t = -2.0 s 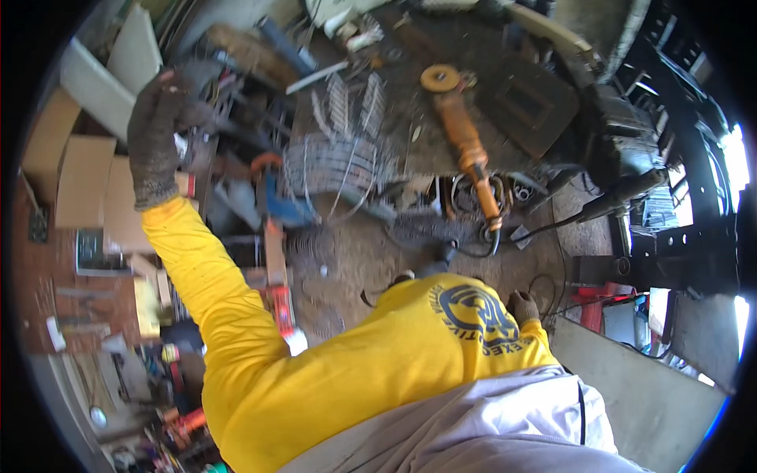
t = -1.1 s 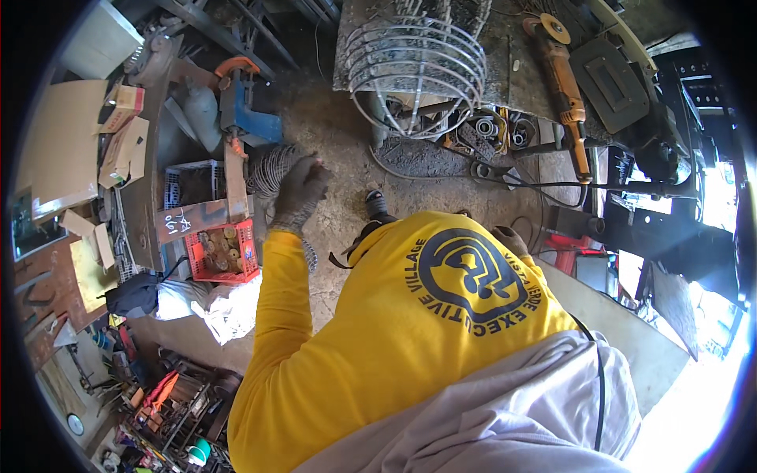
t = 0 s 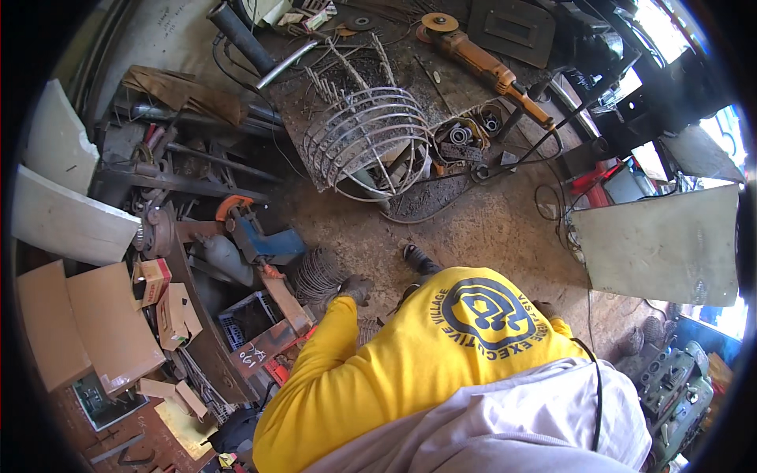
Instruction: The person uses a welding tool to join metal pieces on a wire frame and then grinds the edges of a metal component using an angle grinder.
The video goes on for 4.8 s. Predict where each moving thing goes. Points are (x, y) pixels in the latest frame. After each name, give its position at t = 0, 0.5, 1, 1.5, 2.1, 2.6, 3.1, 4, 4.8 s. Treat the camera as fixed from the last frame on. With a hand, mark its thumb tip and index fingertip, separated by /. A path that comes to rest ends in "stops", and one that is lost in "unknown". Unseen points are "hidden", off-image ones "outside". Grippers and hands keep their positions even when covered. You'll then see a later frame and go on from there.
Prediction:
thin curved metal rod: hidden hidden hidden (313, 62) (326, 50) (319, 34) (373, 94) (381, 153) (377, 140)
left hand: (372, 282)/(367, 282) (429, 288)/(420, 284) (293, 256)/(288, 252) (289, 75)/(288, 70) (318, 76)/(321, 70) (299, 53)/(300, 49) (297, 123)/(304, 117) (343, 188)/(335, 176) (327, 192)/(329, 186)
right hand: (529, 301)/(529, 305) (546, 318)/(543, 321) (553, 334)/(548, 336) (509, 303)/(506, 305) (489, 309)/(488, 312) (478, 295)/(479, 296) (457, 155)/(453, 138) (425, 155)/(424, 143) (445, 139)/(422, 136)

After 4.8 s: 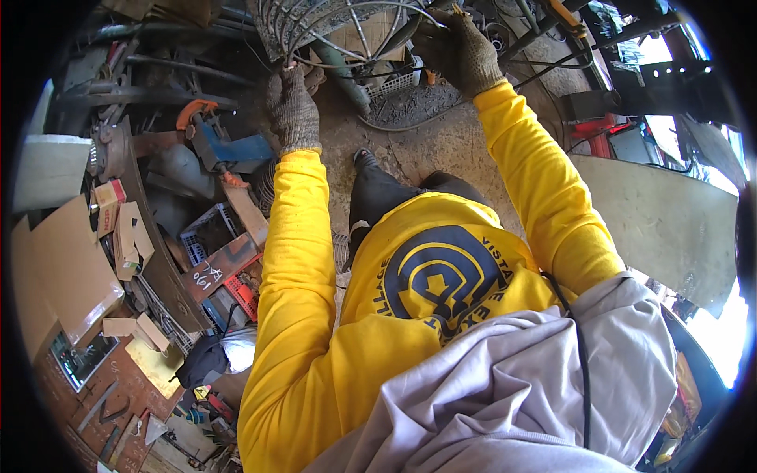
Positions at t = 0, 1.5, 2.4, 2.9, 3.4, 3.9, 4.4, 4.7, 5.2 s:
thin curved metal rod: (367, 4) (349, 10) (351, 11) (359, 18) (353, 17) (353, 18) (353, 18) (356, 22) (332, 39)
left hand: (293, 63)/(298, 59) (294, 62)/(301, 54) (295, 72)/(295, 70) (298, 74)/(300, 63) (296, 80)/(292, 71) (295, 81)/(290, 76) (293, 78)/(291, 72) (281, 79)/(289, 72) (276, 86)/(278, 79)
right hand: (456, 18)/(427, 13) (436, 14)/(425, 14) (436, 16)/(426, 21) (446, 25)/(437, 24) (438, 22)/(429, 23) (440, 22)/(431, 20) (439, 23)/(432, 19) (487, 27)/(465, 22) (634, 43)/(627, 42)

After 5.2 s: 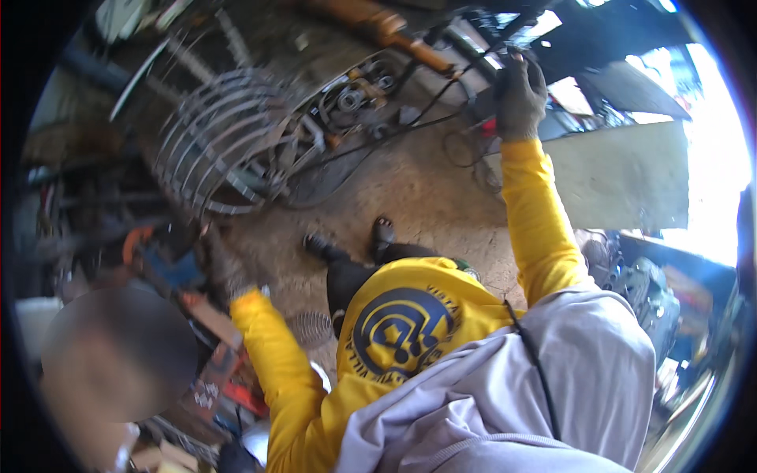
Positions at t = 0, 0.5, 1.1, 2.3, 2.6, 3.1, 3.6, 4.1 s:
black welding electrode holder: (516, 33) (510, 33) (579, 61) (464, 59) (463, 56) (464, 55) stops
thin curved metal rod: (234, 166) (247, 153) (250, 146) (245, 144) stops
left hand: (203, 226)/(202, 215) (210, 222)/(211, 204) (217, 223)/(210, 203) (215, 212)/(211, 201) (214, 214)/(209, 202) (214, 213)/(210, 201) (217, 212)/(209, 203) (223, 211)/(218, 206)
right hand: (519, 58)/(512, 56) (514, 22)/(534, 36) (587, 33)/(582, 28) (493, 107)/(487, 69) (492, 105)/(487, 64) (492, 103)/(489, 60) stops

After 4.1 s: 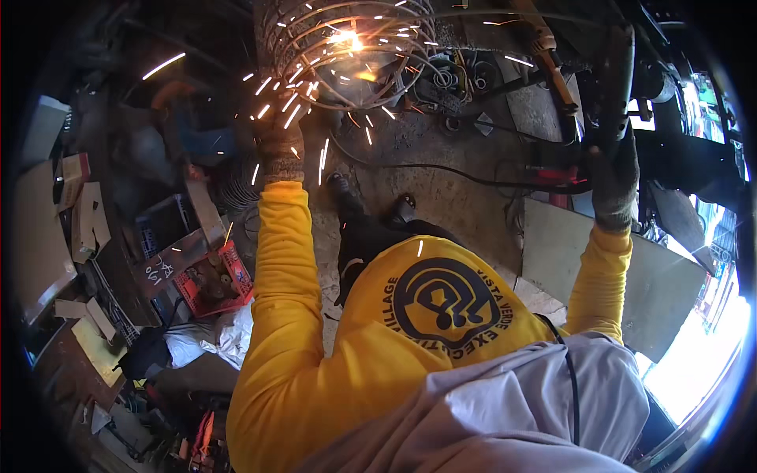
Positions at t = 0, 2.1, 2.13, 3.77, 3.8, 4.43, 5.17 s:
black welding electrode holder: (615, 101) (610, 94) (610, 94) (609, 90) (609, 90) (605, 88) (604, 86)
right hand: (593, 149)/(605, 112) (591, 142)/(605, 111) (591, 143)/(603, 112) (589, 131)/(605, 102) stops

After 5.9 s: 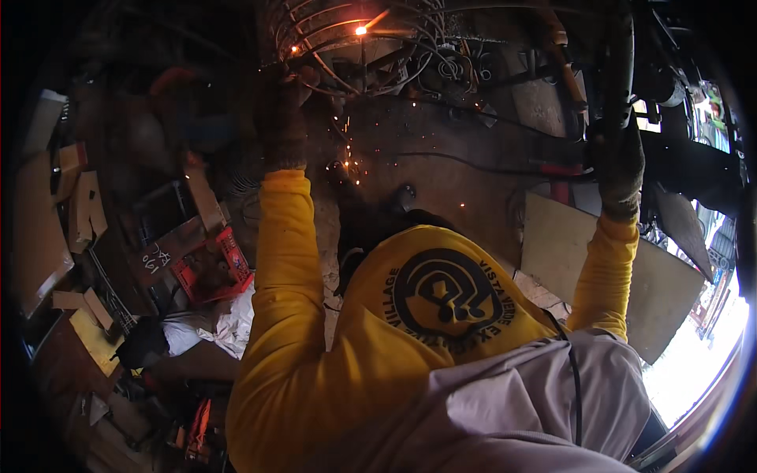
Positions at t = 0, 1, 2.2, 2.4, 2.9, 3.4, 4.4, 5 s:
black welding electrode holder: (619, 85) (615, 112) (601, 84) (598, 69) (600, 66) (594, 58) (592, 52) (604, 53)
thin curved metal rod: (361, 37) hidden (352, 41) (346, 41) (353, 43) (347, 44) hidden hidden
left hand: (295, 82)/(288, 68) (285, 91)/(275, 64) (285, 84)/(282, 68) (272, 94)/(275, 68) (273, 92)/(282, 67) (270, 83)/(281, 66) (274, 89)/(283, 69) (288, 95)/(283, 78)
right hand: (595, 131)/(609, 102) (594, 143)/(600, 119) (588, 133)/(594, 105) (585, 124)/(591, 89) (587, 118)/(591, 83) (586, 112)/(594, 79) (586, 109)/(592, 70) (590, 105)/(604, 76)

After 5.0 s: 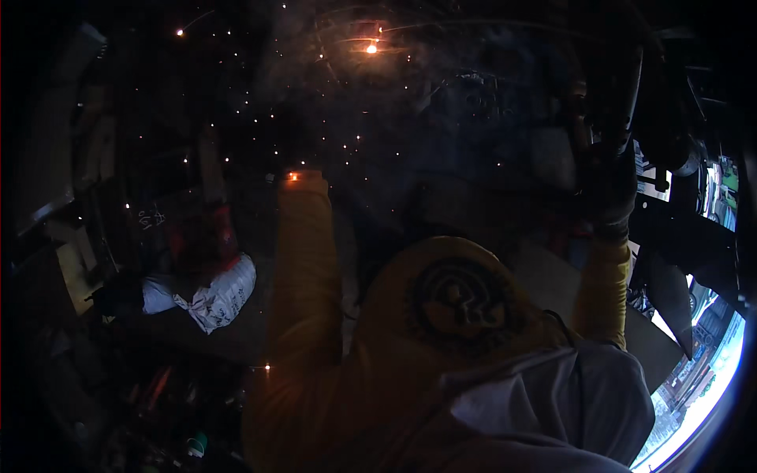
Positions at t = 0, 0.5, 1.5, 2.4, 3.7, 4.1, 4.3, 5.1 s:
left hand: (305, 95)/(304, 77) (307, 83)/(301, 69) (306, 92)/(305, 77) (305, 76)/(323, 62) (317, 88)/(312, 75) (312, 85)/(311, 67) (303, 91)/(307, 70) (308, 99)/(314, 83)

